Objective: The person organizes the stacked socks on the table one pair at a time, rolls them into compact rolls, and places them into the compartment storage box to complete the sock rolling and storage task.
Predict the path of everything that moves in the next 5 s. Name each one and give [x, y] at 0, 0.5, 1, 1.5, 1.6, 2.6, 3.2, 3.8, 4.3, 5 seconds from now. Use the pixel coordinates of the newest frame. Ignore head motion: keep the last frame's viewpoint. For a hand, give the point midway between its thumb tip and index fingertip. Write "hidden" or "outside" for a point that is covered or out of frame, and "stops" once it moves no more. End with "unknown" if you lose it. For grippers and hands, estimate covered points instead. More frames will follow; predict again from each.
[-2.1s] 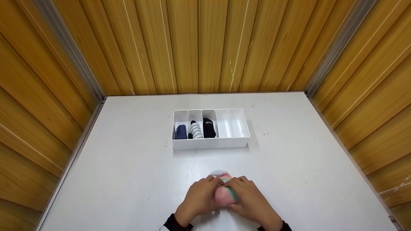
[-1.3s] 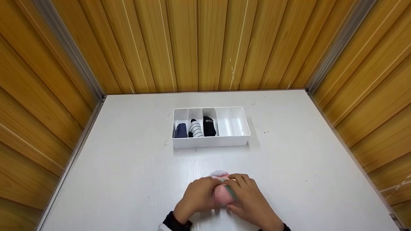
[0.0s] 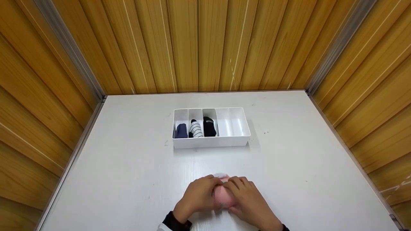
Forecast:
left hand: [228, 197] [227, 197] [227, 196] [226, 192] [225, 192] [225, 191] [223, 191] [223, 191] [225, 189] [223, 187]

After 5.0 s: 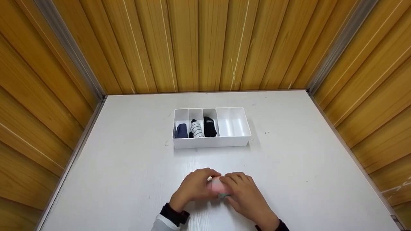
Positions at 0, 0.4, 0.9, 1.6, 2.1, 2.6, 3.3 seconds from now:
left hand: [223, 187] [223, 188] [222, 186] [222, 182] [206, 152] [175, 131] [177, 133]

